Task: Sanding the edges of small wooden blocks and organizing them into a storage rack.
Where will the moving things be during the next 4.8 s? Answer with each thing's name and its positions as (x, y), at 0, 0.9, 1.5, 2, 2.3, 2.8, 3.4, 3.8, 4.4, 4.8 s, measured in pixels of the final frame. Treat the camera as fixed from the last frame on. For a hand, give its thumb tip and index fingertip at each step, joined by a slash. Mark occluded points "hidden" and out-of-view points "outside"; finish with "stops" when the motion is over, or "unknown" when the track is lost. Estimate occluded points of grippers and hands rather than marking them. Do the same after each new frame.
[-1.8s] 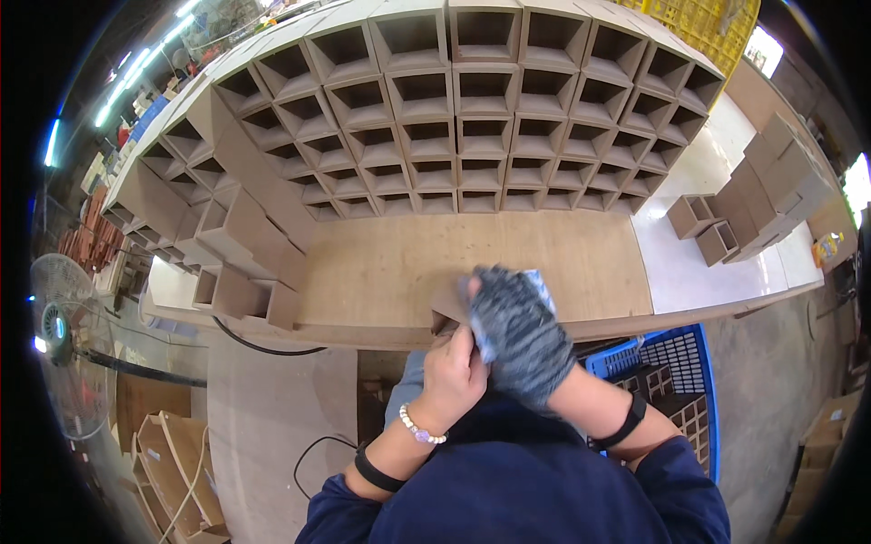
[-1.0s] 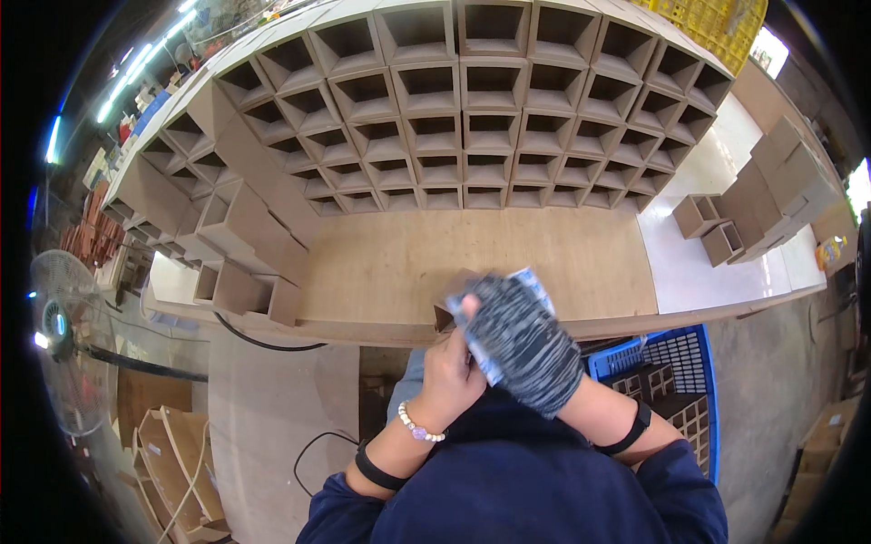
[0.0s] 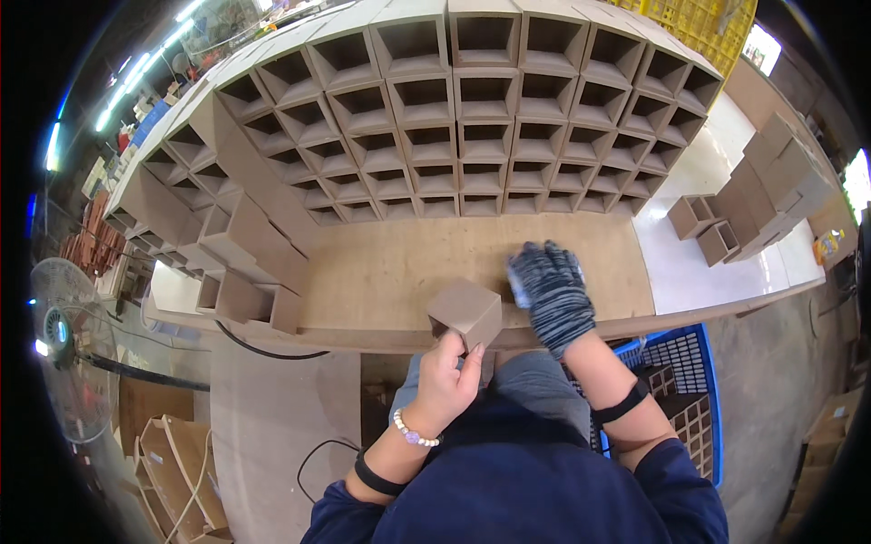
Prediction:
hollow wooden block: (465, 313) (467, 357) (448, 340) (466, 364) (464, 359) (455, 341) (451, 346) (435, 330) (471, 343) (463, 351)
sandpaper sheet with blue and white backing: (539, 279) (532, 288) (492, 356) (531, 297) (544, 291) (514, 324) (502, 331) (491, 345) (514, 281) (501, 340)
left hand: (481, 350)/(475, 344) (432, 330)/(451, 332) (423, 339)/(446, 329) (425, 341)/(449, 329) (429, 358)/(447, 327) (433, 367)/(437, 330) (411, 365)/(425, 327) (406, 336)/(436, 314) (442, 335)/(478, 321) (412, 334)/(451, 324)
right hand: (523, 288)/(512, 253) (505, 300)/(489, 270) (488, 389)/(455, 365) (512, 308)/(498, 275) (545, 300)/(533, 257) (508, 327)/(494, 281) (506, 335)/(481, 296) (487, 378)/(455, 354) (502, 291)/(485, 254) (499, 342)/(467, 298)

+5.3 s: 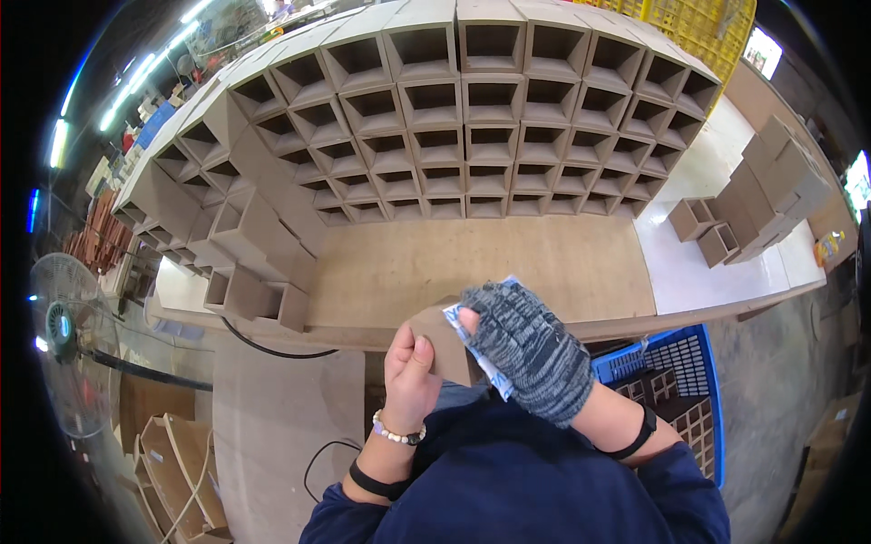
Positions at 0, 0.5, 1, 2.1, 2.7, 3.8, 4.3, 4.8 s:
hollow wooden block: (444, 343) (446, 340) (449, 344) (451, 315) (483, 279) (699, 251) (696, 240) (696, 240)
hollow wooden block: (233, 291) (233, 291) (233, 291) (233, 291) (233, 291) (233, 291) (233, 291) (235, 315)
sandpaper sheet with blue and white backing: (493, 336) (506, 315) (524, 309) (556, 276) (508, 320) (706, 276) (713, 258) (690, 282)
left hand: (419, 338)/(437, 312) (421, 349)/(431, 325) (403, 345)/(424, 314) (435, 339)/(436, 309) (396, 291)/(403, 279) (234, 310)/(221, 297) (226, 303)/(214, 290) (242, 320)/(229, 321)
right hand: (489, 351)/(468, 306) (505, 322)/(484, 288) (520, 319)/(499, 286) (558, 285)/(546, 243) (498, 323)/(479, 304) (710, 271)/(703, 247) (712, 265)/(711, 241) (697, 296)/(696, 275)

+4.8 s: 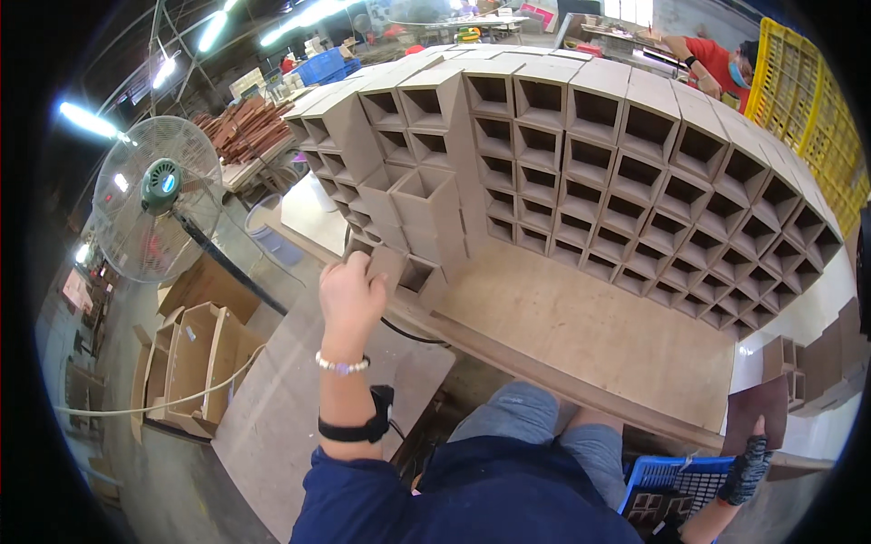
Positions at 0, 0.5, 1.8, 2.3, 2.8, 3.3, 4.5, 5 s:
hollow wooden block: (377, 267) (579, 345) (590, 352) (585, 350) (576, 347) (590, 352) (574, 351) (573, 347)
sandpaper sheet with blue and white backing: (755, 416) (656, 362) (652, 356) (634, 358) (604, 373) (647, 356) (604, 379) (605, 371)
left hand: (380, 275)/(367, 269) (576, 378)/(578, 347) (580, 390)/(585, 376) (579, 390)/(582, 372) (587, 391)/(586, 378) (588, 389)/(588, 370) (592, 393)/(590, 382) (586, 391)/(580, 385)
right hand: (756, 431)/(763, 413) (632, 386)/(653, 339) (635, 348)/(643, 329) (617, 353)/(623, 323) (579, 384)/(582, 350) (629, 357)/(634, 327) (583, 384)/(588, 350) (590, 367)/(592, 341)

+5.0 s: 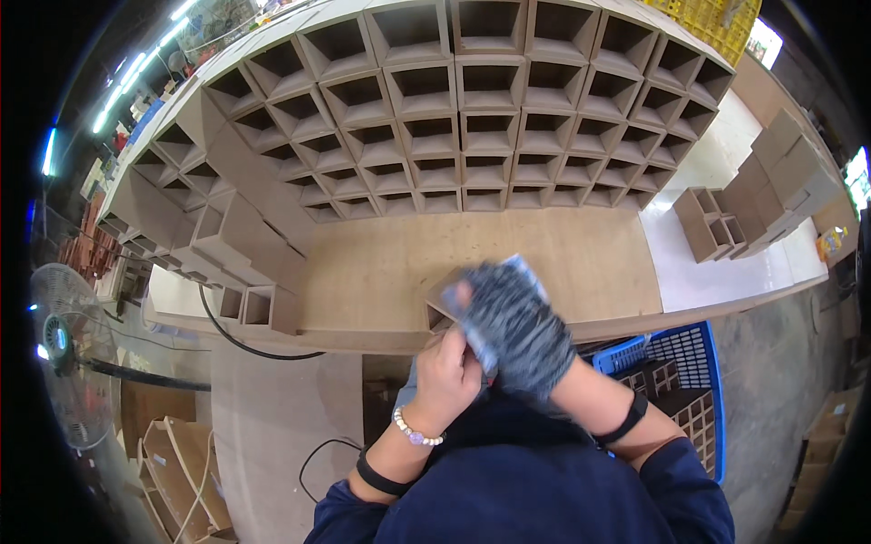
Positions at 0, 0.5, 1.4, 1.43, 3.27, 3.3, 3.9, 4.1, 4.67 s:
hollow wooden block: (444, 303) (464, 308) (453, 305) (458, 305) (467, 298) (466, 293) (470, 309) (466, 308) (478, 313)
sandpaper sheet with blue and white backing: (493, 310) (534, 266) (499, 314) (502, 302) (478, 376) (483, 366) (532, 284) (529, 300) (573, 292)
left hand: (483, 341)/(472, 339) (480, 347)/(471, 320) (488, 351)/(481, 319) (487, 351)/(481, 320) (494, 360)/(493, 332) (504, 363)/(496, 332) (491, 352)/(480, 330) (490, 352)/(480, 333) (493, 354)/(490, 333)
right hand: (474, 314)/(463, 285) (524, 274)/(516, 236) (487, 323)/(477, 284) (492, 309)/(484, 270) (472, 394)/(438, 361) (473, 385)/(441, 350) (519, 289)/(511, 262) (512, 313)/(498, 282) (544, 304)/(538, 278)

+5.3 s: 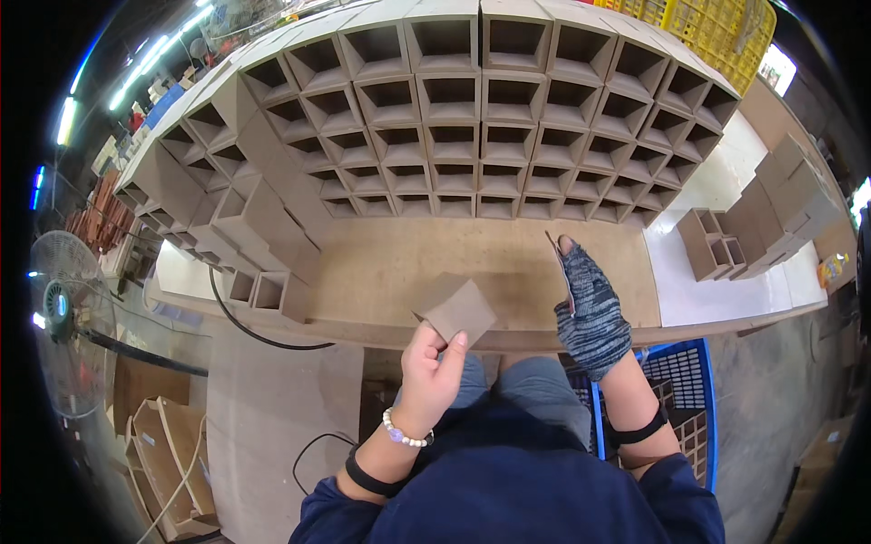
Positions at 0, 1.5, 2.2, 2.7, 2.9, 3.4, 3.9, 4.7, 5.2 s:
hollow wooden block: (456, 311) (480, 313) (481, 318) (456, 309) (470, 314) (467, 321) (485, 352) (487, 359) (478, 343)
sandpaper sheet with blue and white backing: (561, 269) (543, 288) (561, 278) (507, 326) (533, 290) (556, 278) (543, 286) (544, 285) (537, 304)
left hand: (465, 332)/(466, 322) (493, 352)/(485, 346) (493, 350)/(486, 327) (490, 352)/(482, 341) (488, 351)/(477, 342) (456, 336)/(463, 318) (450, 329)/(474, 322) (451, 331)/(477, 325) (457, 365)/(464, 330)
right hand: (566, 295)/(555, 244) (523, 291)/(522, 253) (550, 285)/(548, 246) (494, 341)/(477, 296) (509, 294)/(506, 254) (552, 280)/(546, 250) (520, 304)/(510, 273) (532, 301)/(511, 264) (524, 311)/(514, 275)

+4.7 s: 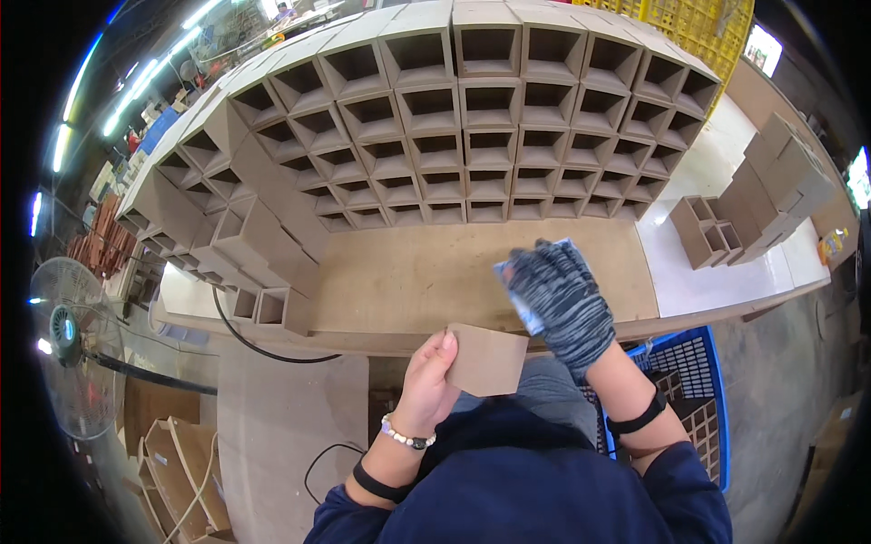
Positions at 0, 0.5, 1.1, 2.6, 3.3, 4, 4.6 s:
hollow wooden block: (486, 360) (475, 345) (459, 339) (462, 338) (470, 329) (457, 302) (461, 314)
sandpaper sheet with blue and white backing: (538, 284) (533, 304) (514, 333) (511, 317) (546, 281) (494, 326) (552, 280)
left hand: (448, 335)/(474, 328) (456, 367)/(461, 333) (459, 372)/(460, 341) (462, 376)/(462, 347) (469, 361)/(471, 338) (480, 344)/(478, 335) (471, 338)/(466, 320)
right hand: (527, 301)/(504, 266) (520, 311)/(508, 277) (506, 354)/(482, 315) (507, 334)/(481, 300) (548, 293)/(538, 249) (488, 344)/(471, 315) (550, 286)/(542, 251)

